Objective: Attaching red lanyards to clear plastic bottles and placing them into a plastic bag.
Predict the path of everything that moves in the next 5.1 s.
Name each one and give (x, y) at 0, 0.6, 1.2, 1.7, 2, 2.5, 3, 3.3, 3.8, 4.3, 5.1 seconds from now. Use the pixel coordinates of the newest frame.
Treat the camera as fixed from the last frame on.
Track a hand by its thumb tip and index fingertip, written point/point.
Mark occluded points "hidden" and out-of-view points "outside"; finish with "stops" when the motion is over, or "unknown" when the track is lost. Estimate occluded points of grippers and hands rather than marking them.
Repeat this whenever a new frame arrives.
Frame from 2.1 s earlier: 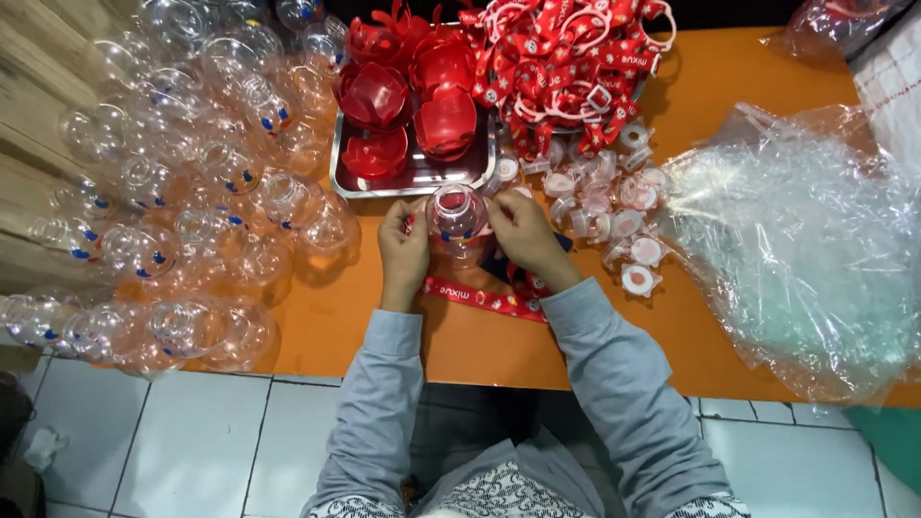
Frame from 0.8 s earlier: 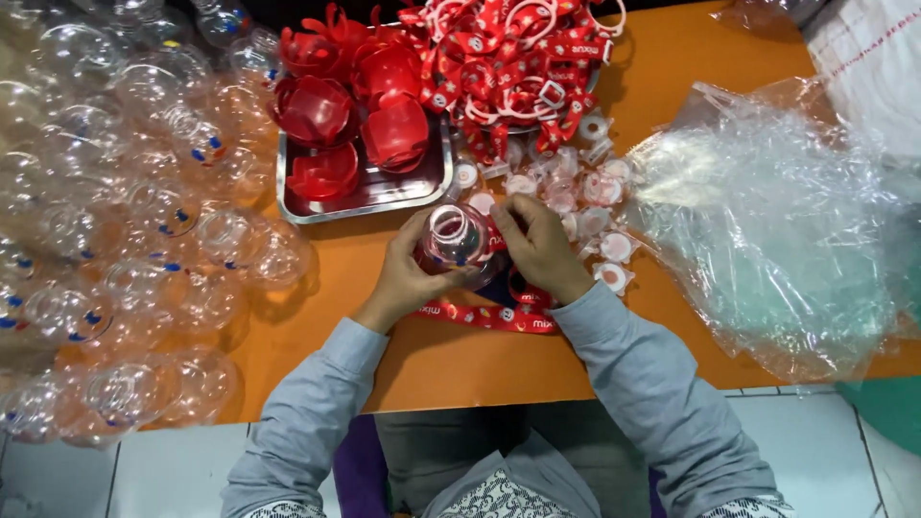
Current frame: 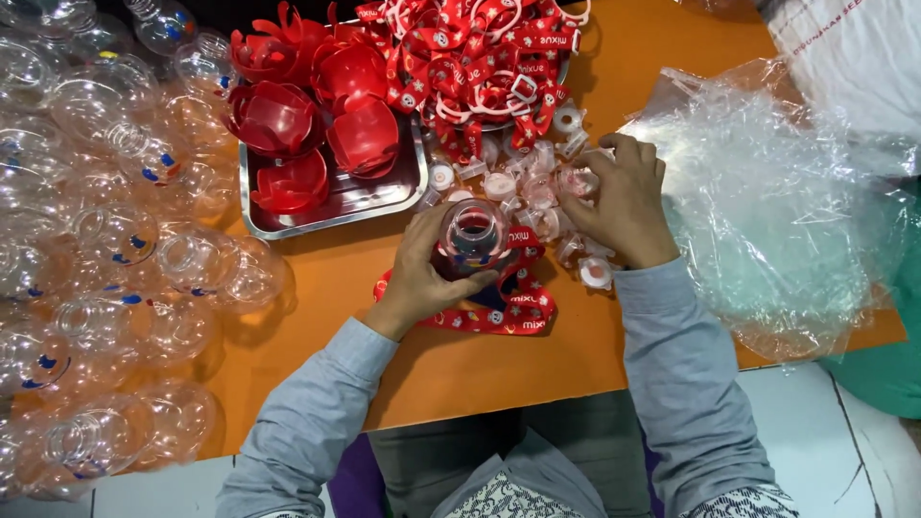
pinkish clear flip cap: (578, 183) (580, 186) (482, 212) (480, 215) stops
right hand: (561, 197)/(576, 166) (544, 199)/(573, 164) (461, 239)/(447, 195) (443, 275)/(460, 162) (462, 246)/(445, 165) (457, 246)/(456, 152) (449, 247)/(466, 152) (444, 260)/(467, 149) (445, 259)/(486, 129) (454, 254)/(483, 138) (458, 257)/(487, 137)

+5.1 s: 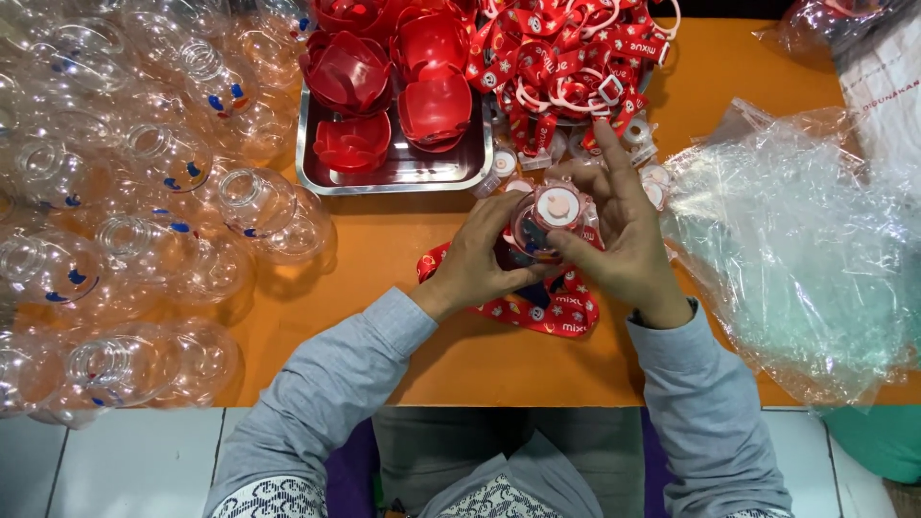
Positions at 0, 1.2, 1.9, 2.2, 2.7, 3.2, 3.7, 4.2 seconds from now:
clear plastic bottle with red collar: (535, 229) (531, 251) stops
pinkish clear flip cap: (557, 207) (660, 176) (630, 170) stops
white and clear flip cap: hidden hidden hidden hidden hidden (569, 223) (605, 220) (560, 224)
left hand: (552, 272)/(534, 198) (540, 290)/(540, 220) stops
right hand: (541, 242)/(600, 125) (641, 190)/(664, 146) (568, 231)/(596, 201) (559, 232)/(583, 204) (560, 238)/(575, 201) (559, 239)/(570, 205) (602, 235)/(595, 189) (549, 255)/(552, 189)

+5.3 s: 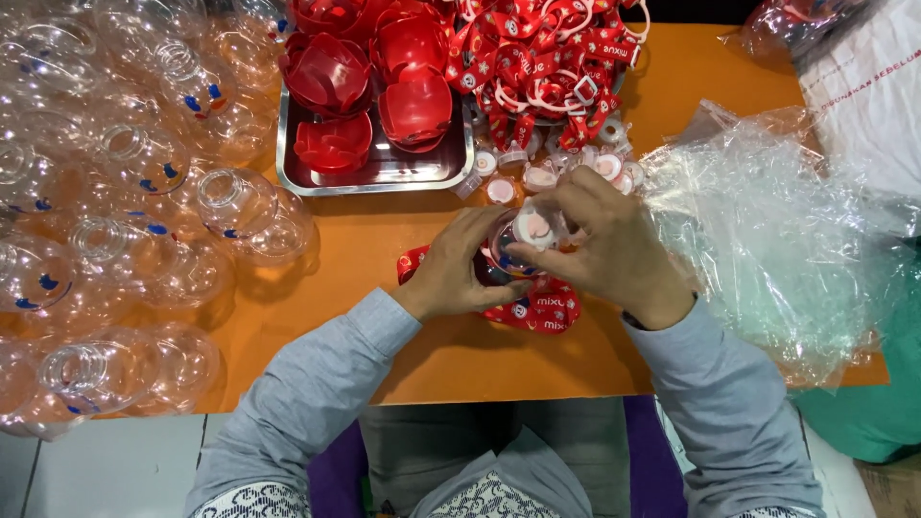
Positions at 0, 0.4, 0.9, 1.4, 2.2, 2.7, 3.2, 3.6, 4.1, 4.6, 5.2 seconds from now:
right hand: (516, 245)/(534, 205) (528, 253)/(527, 164) (520, 253)/(538, 162) (516, 252)/(545, 155) (527, 254)/(550, 152) (524, 255)/(566, 141) (521, 257)/(574, 146) (515, 256)/(565, 152) (520, 251)/(561, 154) (517, 259)/(561, 158) (520, 259)/(570, 152)

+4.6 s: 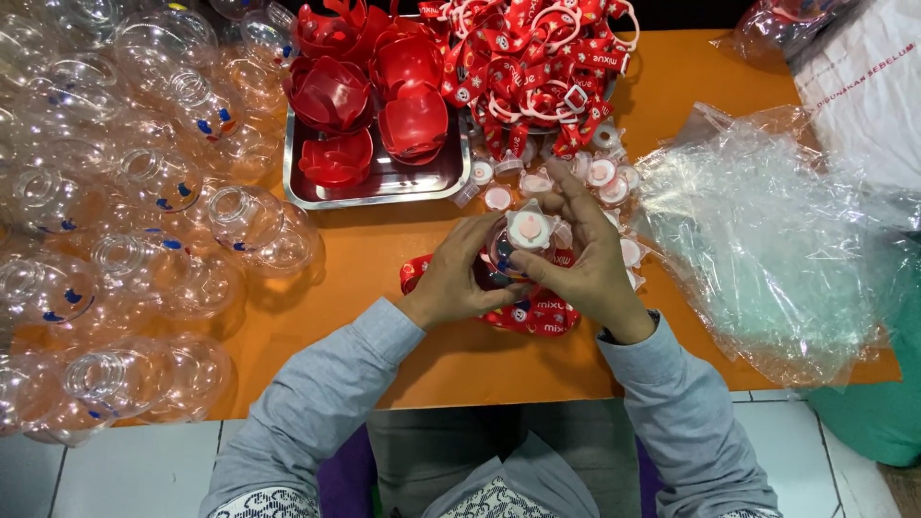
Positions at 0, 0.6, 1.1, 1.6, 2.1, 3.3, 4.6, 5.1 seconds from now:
clear plastic bottle with red collar: (511, 248) (509, 249) (509, 252) (510, 252) (513, 251) (490, 249) (443, 214) (443, 214)
red printed lanyard: (528, 317) (528, 317) (528, 317) (528, 317) (528, 317) (494, 316) (441, 303) (441, 303)
left hand: (527, 292)/(511, 221) (526, 292)/(512, 217) (527, 291)/(513, 218) (526, 293)/(511, 221) (528, 294)/(516, 224) (448, 245)/(450, 228) (380, 259)/(371, 180) (602, 321)/(604, 302)
right hand: (508, 261)/(547, 162) (511, 261)/(555, 155) (507, 258)/(543, 163) (516, 258)/(525, 166) (520, 254)/(538, 155) (529, 211)/(488, 241) (537, 207)/(516, 207) (655, 246)/(681, 221)

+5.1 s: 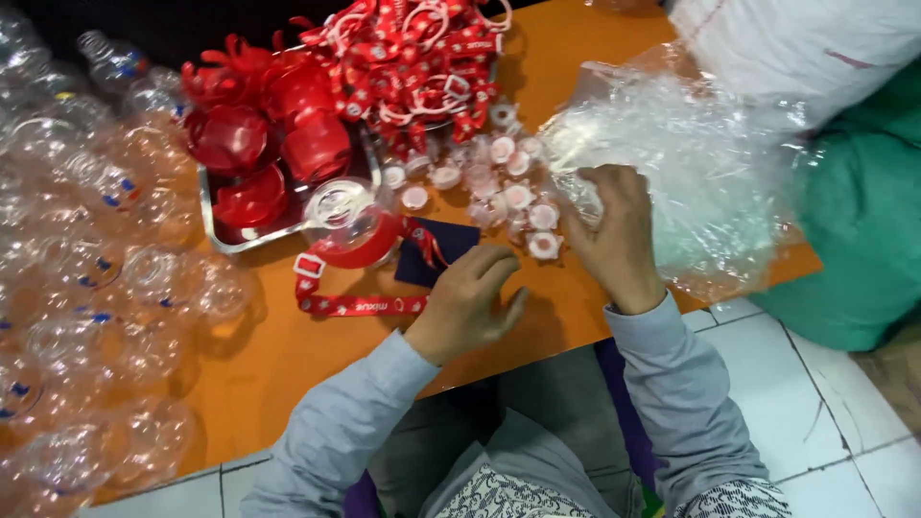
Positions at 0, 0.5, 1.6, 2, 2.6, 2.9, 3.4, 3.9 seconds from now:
clear plastic bag: (648, 194) (655, 220) (543, 332) (478, 347) (454, 340) (460, 312) (473, 296) (486, 301)
left hand: (527, 286)/(522, 267) (618, 260)/(603, 219) (460, 263)/(506, 268) (407, 304)/(431, 308) (441, 301)/(453, 322) (392, 327)/(411, 325) (382, 326)/(387, 305) (404, 350)/(417, 334)
right hand: (559, 204)/(577, 176) (650, 201)/(661, 184) (577, 204)/(563, 225) (542, 218)/(525, 245) (447, 260)/(444, 273) (519, 171)/(508, 191) (574, 183)/(564, 197) (601, 205)/(592, 213)

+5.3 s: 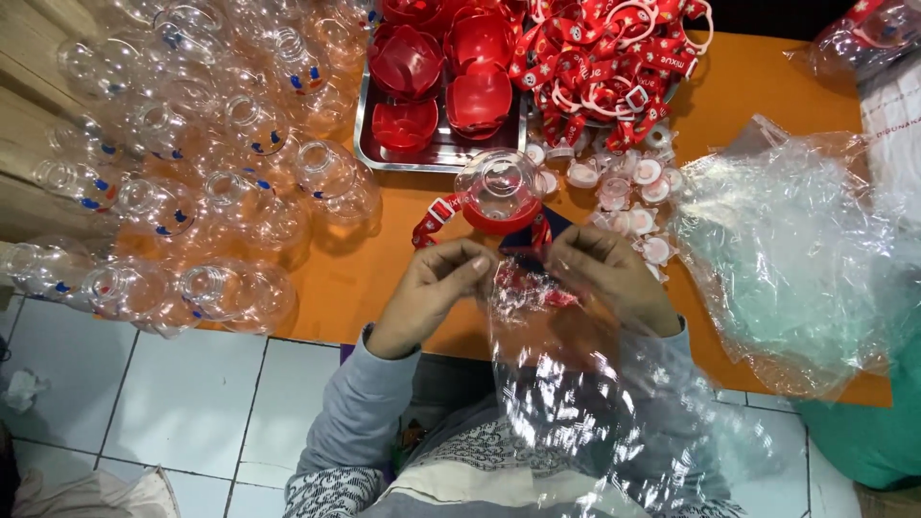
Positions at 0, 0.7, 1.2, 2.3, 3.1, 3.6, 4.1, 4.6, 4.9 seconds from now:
clear plastic bag: (583, 367) (523, 136) (497, 101) (449, 100) (493, 114) (508, 150) (525, 185) (504, 173) (507, 179)
left hand: (486, 261)/(498, 262) (463, 165)/(467, 171) (456, 156)/(459, 167) (421, 175)/(426, 137) (505, 235)/(459, 155) (501, 248)/(472, 166) (498, 258)/(458, 152) (499, 237)/(478, 192) (505, 254)/(470, 155)
right hand: (557, 246)/(548, 255) (539, 154)/(539, 159) (524, 149)/(526, 157) (557, 177)/(544, 116) (490, 229)/(512, 165) (488, 242)/(511, 164) (498, 263)/(517, 165) (489, 237)/(504, 171) (494, 260)/(523, 162)

